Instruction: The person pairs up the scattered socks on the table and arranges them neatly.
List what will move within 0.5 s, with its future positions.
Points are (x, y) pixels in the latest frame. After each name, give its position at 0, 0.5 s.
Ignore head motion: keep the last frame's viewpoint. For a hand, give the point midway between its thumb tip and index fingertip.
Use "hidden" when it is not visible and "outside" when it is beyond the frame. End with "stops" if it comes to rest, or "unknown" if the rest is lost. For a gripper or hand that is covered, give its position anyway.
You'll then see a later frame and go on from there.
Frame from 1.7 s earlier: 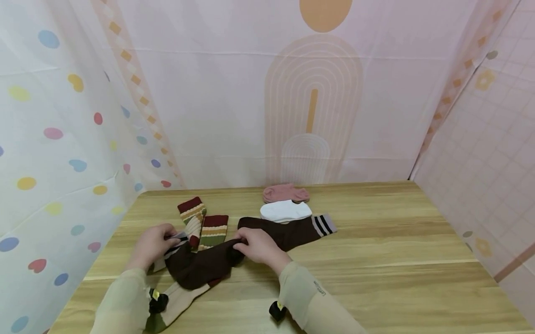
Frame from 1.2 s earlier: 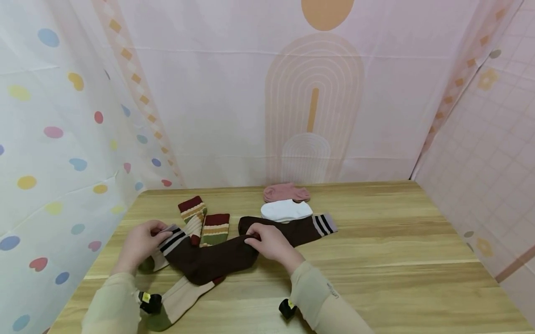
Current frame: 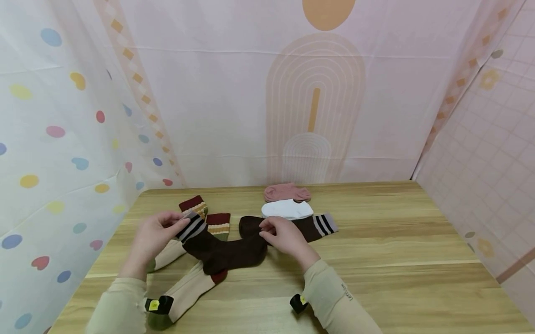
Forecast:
dark brown sock with grey striped cuff: (217, 254) (236, 255)
left hand: (178, 220) (218, 239)

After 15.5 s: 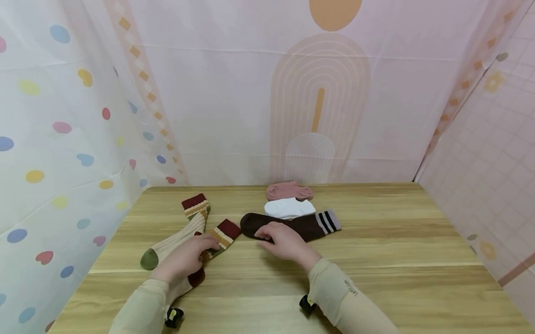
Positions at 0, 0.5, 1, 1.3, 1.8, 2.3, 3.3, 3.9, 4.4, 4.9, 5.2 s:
beige striped sock with green toe: (188, 281) (184, 285) (193, 289) (194, 291) (196, 289) (198, 278) (198, 279) (198, 278) (197, 278) (209, 272) (224, 264)
left hand: (197, 249) (199, 258) (211, 267) (216, 269) (215, 264) (182, 257) (143, 278) (139, 282) (138, 279) (150, 262) (168, 250)
right hand: (246, 238) (237, 240) (232, 242) (233, 248) (235, 248) (235, 249) (236, 249) (240, 253) (240, 251) (251, 240) (262, 233)

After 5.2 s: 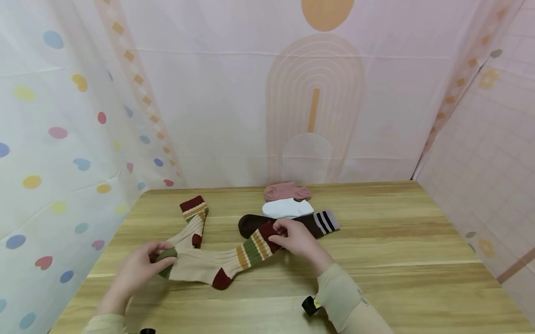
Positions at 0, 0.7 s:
beige striped sock with green toe: (222, 265) (264, 255)
left hand: (165, 252) (208, 232)
right hand: (259, 234) (298, 228)

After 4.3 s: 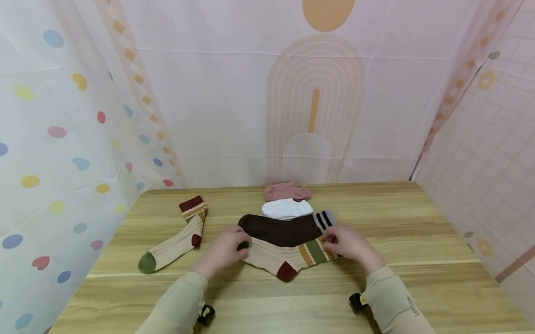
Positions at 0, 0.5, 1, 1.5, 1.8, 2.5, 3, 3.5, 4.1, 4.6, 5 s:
beige striped sock with green toe: (186, 238) (186, 238) (186, 238) (186, 238) (186, 238) (186, 238) (186, 238) (188, 237) (188, 222) (186, 220) (165, 231)
left hand: (238, 245) (239, 248) (233, 242) (218, 236) (200, 230) (174, 228) (164, 237) (166, 243) (169, 219) (169, 212) (152, 222)

